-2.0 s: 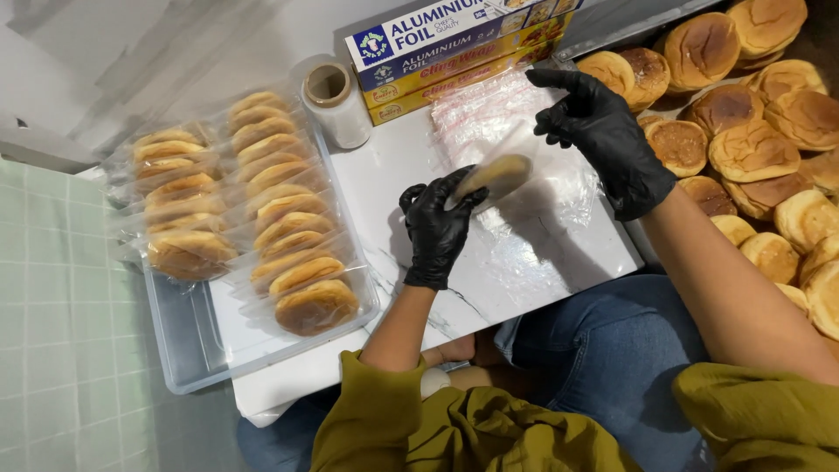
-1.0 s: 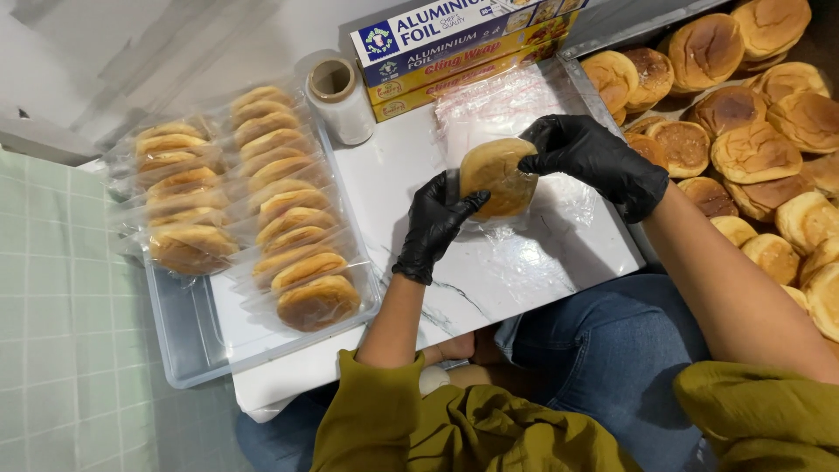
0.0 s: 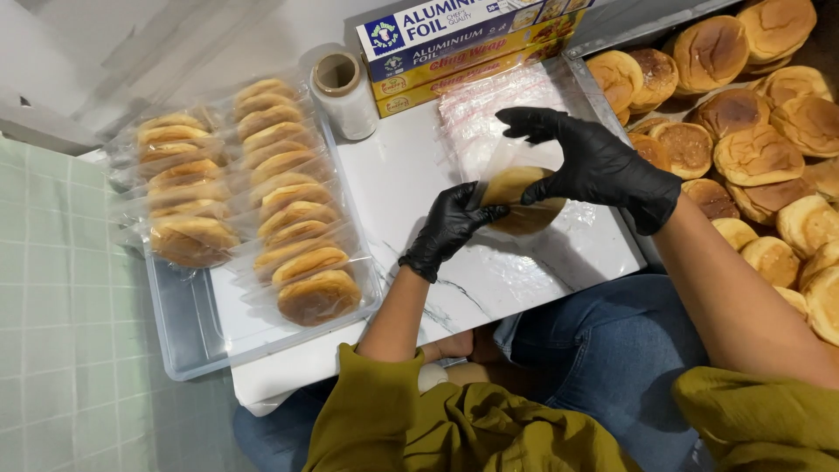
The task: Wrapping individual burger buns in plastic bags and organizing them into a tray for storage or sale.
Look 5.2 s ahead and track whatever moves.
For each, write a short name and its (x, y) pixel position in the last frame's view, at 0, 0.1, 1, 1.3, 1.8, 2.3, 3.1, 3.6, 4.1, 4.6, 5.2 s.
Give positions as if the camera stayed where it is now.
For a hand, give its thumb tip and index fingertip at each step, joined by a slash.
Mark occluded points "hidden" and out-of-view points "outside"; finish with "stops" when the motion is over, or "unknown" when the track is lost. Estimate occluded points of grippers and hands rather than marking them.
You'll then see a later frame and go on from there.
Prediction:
burger bun in clear plastic bag: (524, 201) (527, 208) (537, 157) (538, 152) (534, 183) (526, 205) (210, 238) (212, 242) (218, 252) stops
left hand: (512, 212)/(501, 188) (512, 219)/(506, 193) (477, 181)/(460, 142) (505, 206)/(498, 187) (491, 174)/(473, 148) (513, 215)/(490, 181) (183, 266)/(158, 238) (189, 254)/(197, 237) (204, 260)/(200, 244) (191, 260)/(176, 236) (167, 274)/(146, 244)
right hand: (510, 205)/(501, 117) (499, 229)/(502, 152) (544, 140)/(547, 114) (546, 135)/(550, 105) (528, 175)/(536, 136) (511, 199)/(519, 168) (501, 217)/(461, 174) (506, 200)/(477, 178) (498, 203)/(469, 188) stops

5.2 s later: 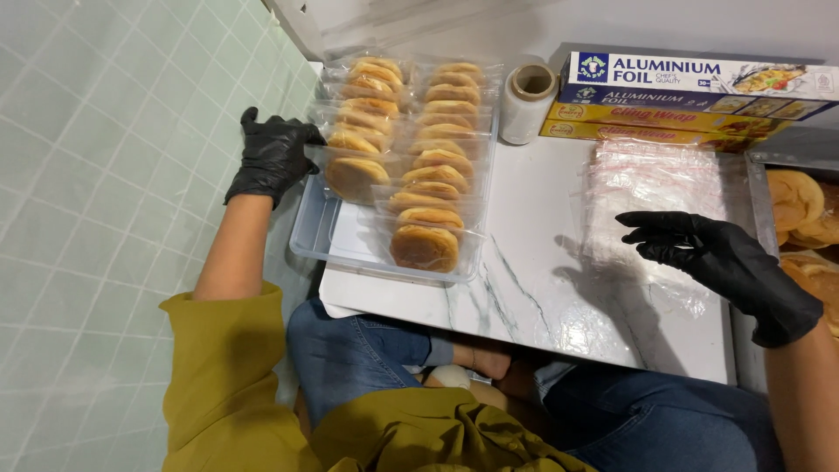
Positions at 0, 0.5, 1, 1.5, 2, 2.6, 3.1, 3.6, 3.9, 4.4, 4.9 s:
burger bun in clear plastic bag: (357, 178) (360, 176) (373, 173) stops
empty clear plastic bag: hidden hidden hidden (656, 239) (654, 240) (658, 226) (650, 221) (649, 215) (654, 185) (649, 188) (656, 191)
left hand: (317, 174)/(317, 144) (345, 163)/(345, 152) (386, 165)/(389, 128) (631, 242)/(641, 212) (637, 232)/(635, 202) (607, 197)/(609, 187) (628, 201)/(597, 168) (632, 207)/(611, 178) (603, 190)/(589, 194) (644, 202)/(645, 189) (618, 196)/(601, 155)
right hand: (644, 245)/(617, 220) (652, 242)/(625, 216) (719, 201)/(699, 186) (647, 261)/(667, 199) (635, 256)/(655, 194) (702, 199)/(769, 155) (664, 200)/(679, 191) (684, 182)/(690, 180) (713, 197)/(757, 161) (619, 214)/(650, 164) (693, 190)/(684, 162)

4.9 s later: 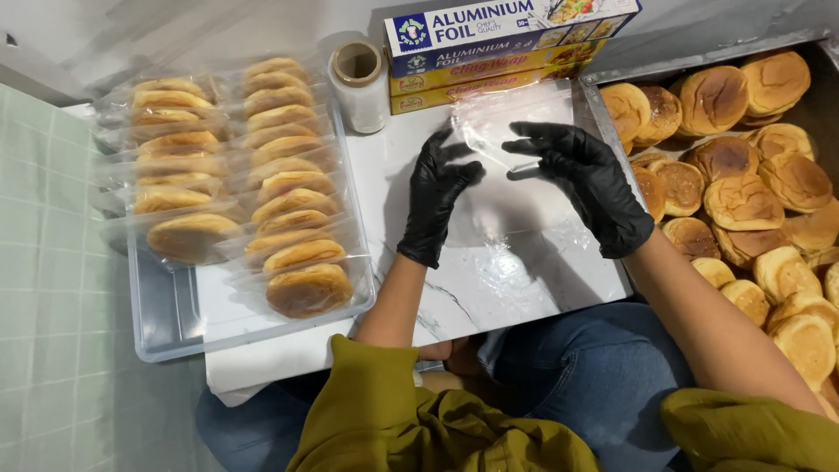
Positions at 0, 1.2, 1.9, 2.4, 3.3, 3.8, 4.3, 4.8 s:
empty clear plastic bag: (505, 164) (524, 190) (541, 213) (531, 212) (512, 205) (533, 180) (536, 204) (496, 217)
left hand: (479, 164)/(449, 125) (490, 172)/(481, 156) (493, 182)/(505, 155) (492, 172)/(486, 159) (474, 165)/(474, 177) (485, 175)/(486, 153) (468, 169)/(496, 177) (470, 178)/(490, 161)
right hand: (538, 147)/(522, 121) (564, 132)/(575, 131) (584, 141)/(589, 137) (547, 144)/(564, 137) (548, 158)/(549, 150) (576, 134)/(589, 122) (583, 143)/(591, 124) (538, 159)/(533, 167)

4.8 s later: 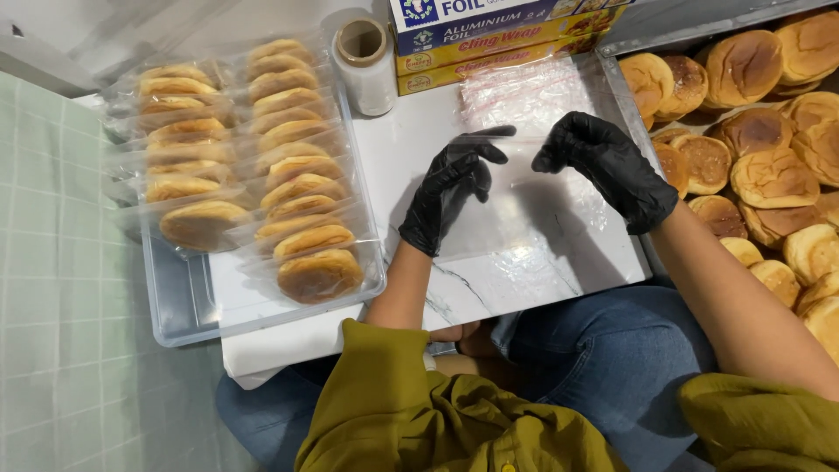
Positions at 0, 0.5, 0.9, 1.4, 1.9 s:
empty clear plastic bag: (505, 194) (509, 196) (516, 190) (522, 197) (525, 192)
left hand: (478, 154)/(499, 137) (481, 149)/(478, 169) (480, 145)/(475, 162) (475, 142)/(483, 168) (476, 173)/(486, 164)
right hand: (550, 133)/(544, 142) (560, 130)/(553, 135) (565, 120)/(557, 125) (563, 114)/(561, 118) (578, 120)/(571, 130)

